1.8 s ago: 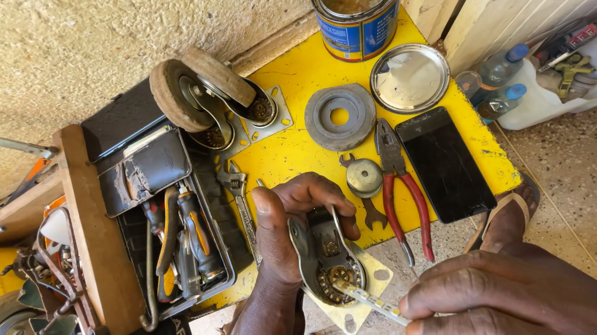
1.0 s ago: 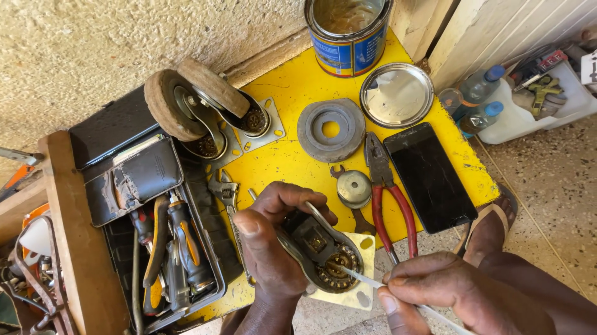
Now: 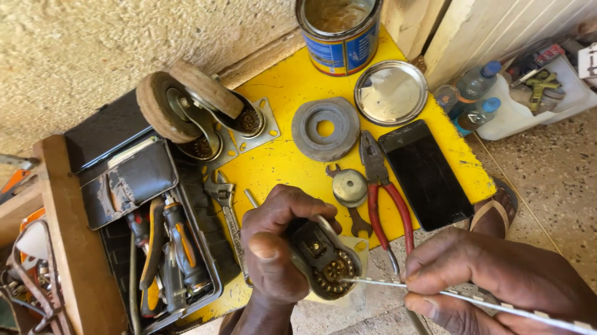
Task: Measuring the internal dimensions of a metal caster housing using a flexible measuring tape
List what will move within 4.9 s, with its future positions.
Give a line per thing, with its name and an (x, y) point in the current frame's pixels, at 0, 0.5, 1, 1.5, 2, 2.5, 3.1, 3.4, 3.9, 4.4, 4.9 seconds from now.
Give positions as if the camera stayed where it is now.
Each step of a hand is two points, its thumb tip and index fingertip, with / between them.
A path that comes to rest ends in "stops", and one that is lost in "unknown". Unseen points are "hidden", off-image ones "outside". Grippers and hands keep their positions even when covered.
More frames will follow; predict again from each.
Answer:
metal caster housing without wheel: (326, 261) (330, 271) (336, 275) (315, 259) (314, 258) (312, 251) (317, 248) (315, 249) (312, 244) (312, 250) (312, 256)
long thin white LED strip: (466, 300) (458, 298) (463, 311) (435, 309) (437, 299) (375, 301) (375, 297) (457, 274) (377, 305) (397, 300) (445, 303)
left hand: (259, 250)/(331, 215) (295, 255)/(351, 231) (304, 260)/(358, 236) (252, 252)/(327, 214) (252, 258)/(328, 217) (233, 202)/(310, 197) (250, 201)/(321, 196) (249, 200)/(321, 199) (239, 189)/(311, 191) (243, 221)/(317, 201) (243, 218)/(321, 205)
right hand: (417, 308)/(416, 293) (410, 311)/(403, 292) (407, 321)/(397, 306) (402, 307)/(401, 300) (410, 304)/(416, 301) (445, 332)/(402, 321) (447, 309)/(406, 277) (429, 296)/(425, 277) outside/(405, 315) (407, 334)/(398, 315) (418, 319)/(413, 304)

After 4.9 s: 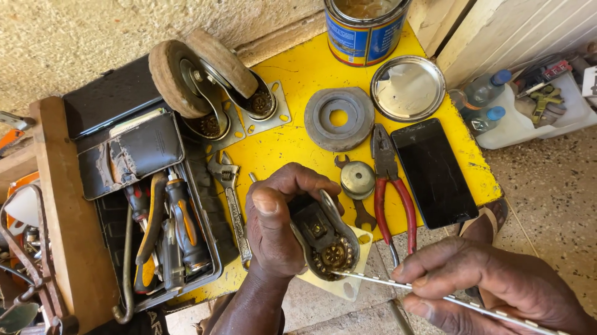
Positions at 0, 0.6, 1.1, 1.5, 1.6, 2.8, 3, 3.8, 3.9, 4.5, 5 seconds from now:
metal caster housing without wheel: (327, 243) (329, 258) (327, 261) (328, 256) (328, 255) (325, 244) (332, 242) (327, 238) stops
long thin white LED strip: (452, 299) (452, 306) (456, 286) (461, 279) (464, 278) (401, 281) (396, 289) (484, 275) (487, 275) (472, 271) (406, 272)
left hand: (264, 197)/(336, 193) (253, 197)/(338, 204) (243, 190)/(332, 202) (253, 188)/(337, 200) (254, 187)/(338, 199) (267, 165)/(335, 186) (284, 170)/(340, 190) (280, 158)/(330, 185) (281, 158)/(332, 184) (281, 159)/(334, 185) (292, 159)/(332, 185)
right hand: (423, 313)/(421, 298) (413, 316)/(406, 301) (414, 303)/(410, 290) (421, 290)/(417, 279) (420, 290)/(417, 278) (507, 313)/(447, 282) (480, 315)/(424, 278) (461, 275)/(460, 263) (460, 272)/(460, 259) (437, 278)/(431, 266) (421, 307)/(411, 275)

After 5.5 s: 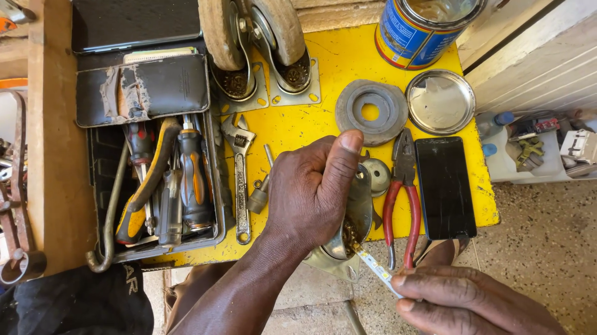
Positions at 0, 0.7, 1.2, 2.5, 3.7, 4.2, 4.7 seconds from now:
metal caster housing without wheel: (353, 223) (358, 230) (349, 218) (364, 231) (372, 222) (379, 221) (390, 220)
long thin white LED strip: (382, 274) (394, 277) (500, 264) (520, 250) (529, 232) (516, 233) (528, 232)
left hand: (354, 138)/(331, 183) (362, 147)/(338, 188) (332, 128)/(334, 180) (354, 138)/(360, 187) (344, 137)/(369, 174) (330, 149)/(367, 165) (348, 169)/(374, 173)
right hand: outside/(398, 306) (415, 329)/(399, 299) (461, 272)/(466, 255) (459, 253)/(475, 241) (445, 243)/(446, 234) (433, 242)/(435, 234) (445, 241)/(445, 230)

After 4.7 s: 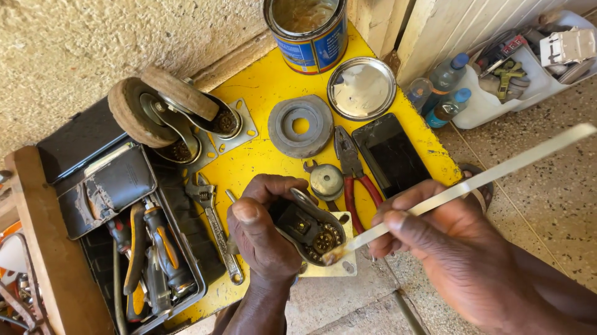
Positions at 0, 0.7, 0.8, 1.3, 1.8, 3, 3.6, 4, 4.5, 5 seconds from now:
metal caster housing without wheel: (316, 233) (298, 238) (298, 235) (301, 232) (301, 232) (296, 235) (298, 235) (300, 233) (305, 228) (303, 225)
long thin white LED strip: (464, 188) (447, 218) (450, 211) (423, 263) (367, 270) (362, 266) (359, 266) (446, 229) (454, 237) (447, 240)
left hand: (241, 213)/(303, 190) (204, 193)/(286, 180) (205, 187)/(286, 180) (208, 173)/(283, 178) (209, 172)/(285, 177) (237, 181)/(290, 196) (239, 180)/(295, 193) (227, 176)/(292, 186) (211, 175)/(280, 180) (209, 176)/(277, 181)
right hand: (394, 224)/(394, 213) (417, 235)/(408, 221) (418, 227)/(408, 212) (387, 277)/(379, 262) (444, 323)/(395, 279) (418, 330)/(379, 284) (418, 327)/(387, 300) (417, 247)/(411, 233) (410, 245)/(412, 239) (402, 251)/(403, 244)

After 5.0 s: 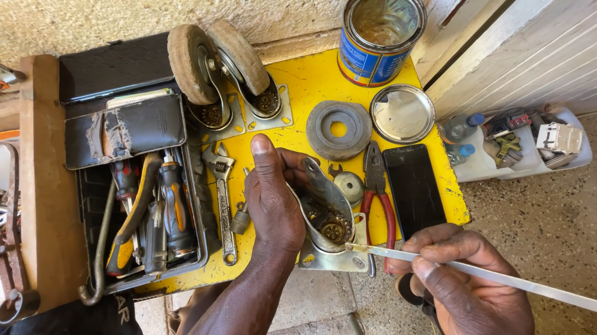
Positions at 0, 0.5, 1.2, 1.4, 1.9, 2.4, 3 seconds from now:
metal caster housing without wheel: (329, 220) (332, 224) (329, 229) (328, 232) (327, 232) (331, 237) (332, 226)
long thin white LED strip: (471, 269) (480, 278) (449, 273) (442, 294) (426, 286) (454, 291) (493, 236)
left hand: (254, 144)/(312, 171) (276, 154)/(325, 177) (301, 146)/(302, 193) (300, 144)/(297, 194) (300, 145)/(301, 194) (312, 162)/(335, 196) (251, 147)/(316, 171)
right hand: (422, 269)/(427, 263) (439, 285)/(446, 270) (411, 284)/(413, 274) (405, 294)/(402, 286) (424, 314)/(424, 304) (427, 292)/(427, 274) (422, 259)/(386, 242)

